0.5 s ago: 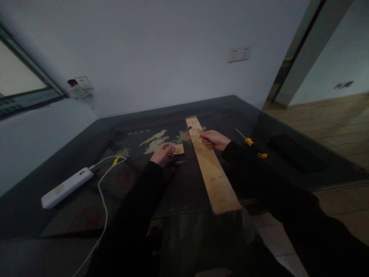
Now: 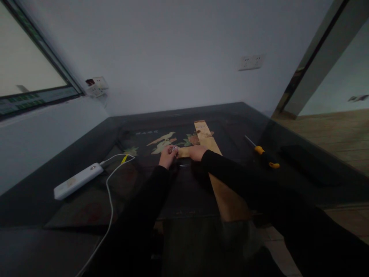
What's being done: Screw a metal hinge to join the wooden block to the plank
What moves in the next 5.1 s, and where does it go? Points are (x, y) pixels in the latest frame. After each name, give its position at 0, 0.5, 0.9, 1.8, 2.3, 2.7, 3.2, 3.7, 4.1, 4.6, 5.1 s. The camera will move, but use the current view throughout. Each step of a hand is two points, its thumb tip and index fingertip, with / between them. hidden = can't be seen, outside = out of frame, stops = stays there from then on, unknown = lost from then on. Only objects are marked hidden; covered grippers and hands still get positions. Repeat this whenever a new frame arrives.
long wooden plank: (213, 151) (213, 151) (213, 151) (213, 151) (213, 151) (218, 161) (206, 159) (186, 157) stops
small wooden block: (184, 152) (164, 149) stops
metal hinge: (174, 150) (156, 147) (156, 148) hidden hidden hidden hidden (160, 176) stops
yellow and black screwdriver: (261, 152) (261, 152) (261, 152) (261, 152) (261, 152) (261, 152) (261, 152) (261, 152) (261, 152) (261, 151) (216, 149)
left hand: (179, 148)/(177, 148) (159, 147)/(158, 146) (158, 148)/(158, 147) (158, 172)/(157, 172) (161, 170)/(162, 162) (169, 169)/(172, 161) (170, 166)/(172, 159) (165, 157)/(168, 151) (164, 158)/(166, 152) (166, 155)/(169, 150) (217, 165)/(216, 156)
right hand: (189, 156)/(188, 154) (167, 154)/(167, 152) (168, 153)/(167, 152) (159, 161)/(154, 162) (186, 150)/(182, 146) (232, 166)/(228, 156) (199, 170)/(203, 154) (179, 167)/(184, 152) (190, 161)/(193, 147) (263, 157)/(262, 147) (223, 159)/(218, 139)

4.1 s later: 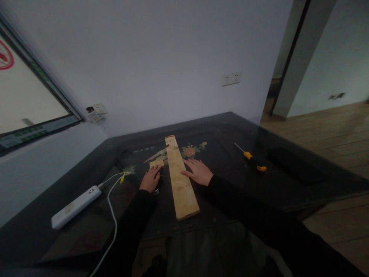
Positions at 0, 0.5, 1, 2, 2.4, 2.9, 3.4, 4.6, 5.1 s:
yellow and black screwdriver: (249, 157) (248, 156) (203, 160) (146, 164) (146, 164) (149, 163) stops
left hand: (159, 173)/(161, 167) (159, 170)/(162, 166) (201, 175)/(202, 166) (147, 168)/(144, 164) (145, 169)/(143, 164) (149, 167)/(147, 163) (147, 166)/(147, 161) (193, 212)/(198, 200) (210, 206)/(214, 201)
right hand: (181, 173)/(184, 160) (248, 162)/(246, 152) (207, 169)/(201, 151) (206, 163)/(202, 163) (206, 164)/(202, 165) (205, 165)/(202, 165) (205, 165)/(202, 166) (208, 170)/(207, 167) (205, 173)/(209, 173)

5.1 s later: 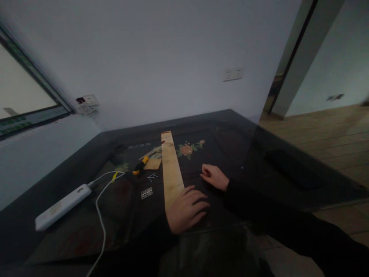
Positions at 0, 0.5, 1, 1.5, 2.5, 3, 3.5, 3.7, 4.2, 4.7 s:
left hand: (206, 213)/(210, 207) (223, 235)/(216, 231) (219, 230)/(208, 233) (219, 235)/(210, 232) unknown
right hand: (201, 175)/(207, 176) (199, 182)/(205, 183) (197, 186)/(205, 186) (197, 185)/(205, 184) (196, 183)/(204, 180) (196, 181)/(205, 179) (197, 182)/(206, 180) stops

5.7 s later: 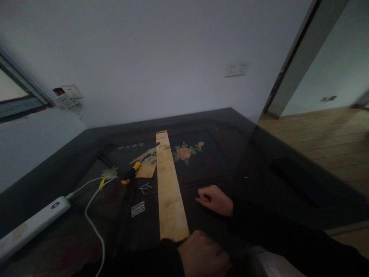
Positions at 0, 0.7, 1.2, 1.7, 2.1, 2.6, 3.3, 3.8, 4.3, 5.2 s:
long wooden plank: (168, 175) (168, 175) (168, 175) (168, 175) (167, 178) (168, 177) (196, 177) (205, 175) stops
left hand: (228, 268)/(216, 262) (228, 267)/(217, 262) (222, 270)/(221, 263) (154, 168)/(153, 160) (160, 170)/(158, 162) (161, 175)/(160, 164) (191, 181)/(189, 166) (197, 181)/(196, 164) (197, 181)/(196, 163) (184, 172)/(184, 157)
right hand: (198, 200)/(209, 200) (197, 200)/(208, 201) (197, 192)/(203, 192) (184, 172)/(184, 164) (173, 176)/(174, 164) (170, 183)/(170, 164) (203, 180)/(200, 166) (211, 178)/(209, 165) (212, 179)/(210, 166) (213, 175)/(210, 164)

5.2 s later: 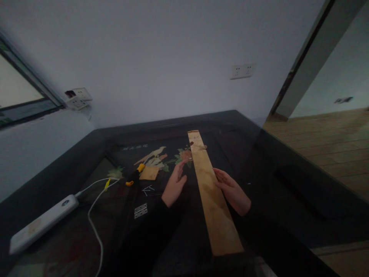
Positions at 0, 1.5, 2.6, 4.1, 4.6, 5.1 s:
small wooden block: (149, 173) (149, 173) (149, 173) (151, 172) (171, 162) (180, 158)
yellow and black screwdriver: (140, 169) (203, 175) (224, 168) stops
left hand: (186, 177)/(186, 162) (201, 185)/(203, 177) (210, 250)/(221, 215) (151, 179)/(155, 169) (174, 167)/(174, 158) (182, 161)/(182, 152)
right hand: (214, 182)/(212, 170) (200, 167)/(194, 169) (221, 167)/(221, 163) (210, 177)/(205, 172) (207, 181)/(202, 176) (206, 185)/(199, 179)

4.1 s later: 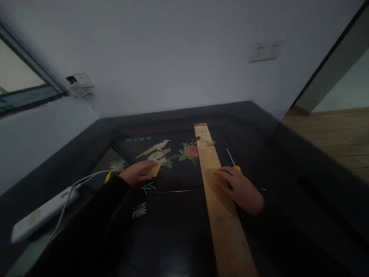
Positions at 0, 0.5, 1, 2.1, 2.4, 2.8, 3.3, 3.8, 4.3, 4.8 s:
small wooden block: (152, 169) (174, 159) (185, 155) stops
bunch of small screws: (149, 189) (149, 189) hidden (156, 184) (167, 185) (189, 196) stops
left hand: (152, 176)/(156, 165) (177, 165)/(178, 155) (186, 159)/(187, 148) (151, 186)/(156, 183) (163, 186)/(166, 185) (185, 198)/(188, 197) (187, 198)/(191, 193) (187, 196)/(190, 197) (188, 198)/(191, 197) (170, 187)/(175, 182)
right hand: (219, 182)/(213, 174) (215, 186)/(209, 179) (214, 190)/(205, 182) (211, 190)/(205, 181) (211, 190)/(205, 181) (213, 189)/(204, 181) (212, 190)/(204, 181) (200, 208)/(194, 197) (199, 211)/(193, 198) (201, 207)/(195, 196)

